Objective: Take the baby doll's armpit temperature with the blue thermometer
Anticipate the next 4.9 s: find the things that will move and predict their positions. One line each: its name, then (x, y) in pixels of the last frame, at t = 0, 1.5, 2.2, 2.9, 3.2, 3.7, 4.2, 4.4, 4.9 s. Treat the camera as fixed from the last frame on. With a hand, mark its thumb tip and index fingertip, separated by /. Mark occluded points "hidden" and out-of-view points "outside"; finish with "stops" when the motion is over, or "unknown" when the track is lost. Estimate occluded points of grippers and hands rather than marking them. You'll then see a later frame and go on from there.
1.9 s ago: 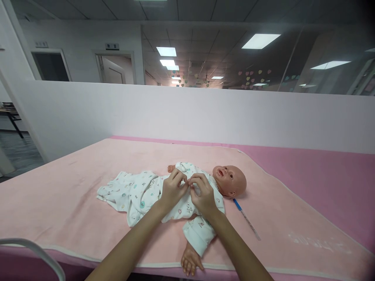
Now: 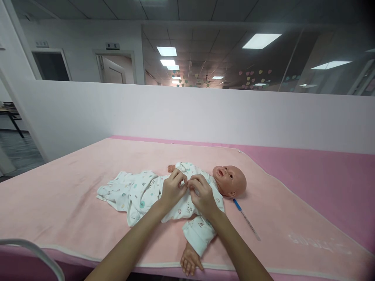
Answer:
small white cotton swab: (189, 183) (192, 180) (192, 181) (194, 182) (194, 183) (190, 184) (187, 182) (206, 178) (205, 180)
left hand: (184, 181)/(185, 185) (187, 179)/(187, 180) (189, 181)/(189, 182) (192, 183)/(192, 184) (193, 184)/(192, 186) (192, 187)/(188, 190) (188, 184)/(190, 184) (186, 181)/(189, 181) (183, 182)/(182, 182)
right hand: (196, 187)/(187, 189) (196, 187)/(193, 189) (195, 185)/(195, 184) (196, 188)/(193, 185) (198, 190)/(192, 184) (198, 194)/(189, 187) (194, 191)/(187, 189) (208, 180)/(202, 179) (209, 183)/(203, 180)

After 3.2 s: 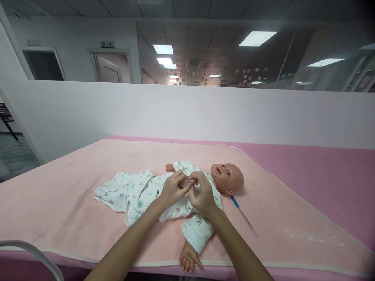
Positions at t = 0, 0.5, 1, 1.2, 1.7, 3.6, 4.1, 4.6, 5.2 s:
small white cotton swab: (192, 181) (188, 182) (185, 180) (204, 176) (203, 178) hidden (205, 179) stops
left hand: (190, 183)/(190, 184) (189, 186)/(186, 189) (185, 183)/(188, 182) (184, 179)/(186, 180) (180, 181)/(180, 181) unknown
right hand: (195, 188)/(190, 182) (196, 192)/(187, 185) (191, 190)/(185, 188) (205, 178)/(200, 177) (207, 181)/(201, 178) unknown

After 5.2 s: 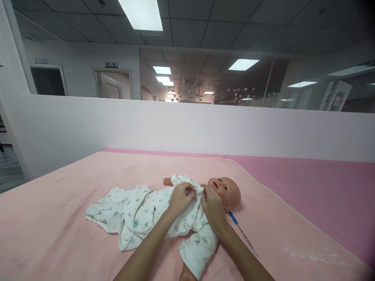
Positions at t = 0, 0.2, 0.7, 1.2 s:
left hand: (191, 193)/(195, 192) (191, 194)/(194, 193) (183, 189)/(185, 189) (169, 189)/(166, 191)

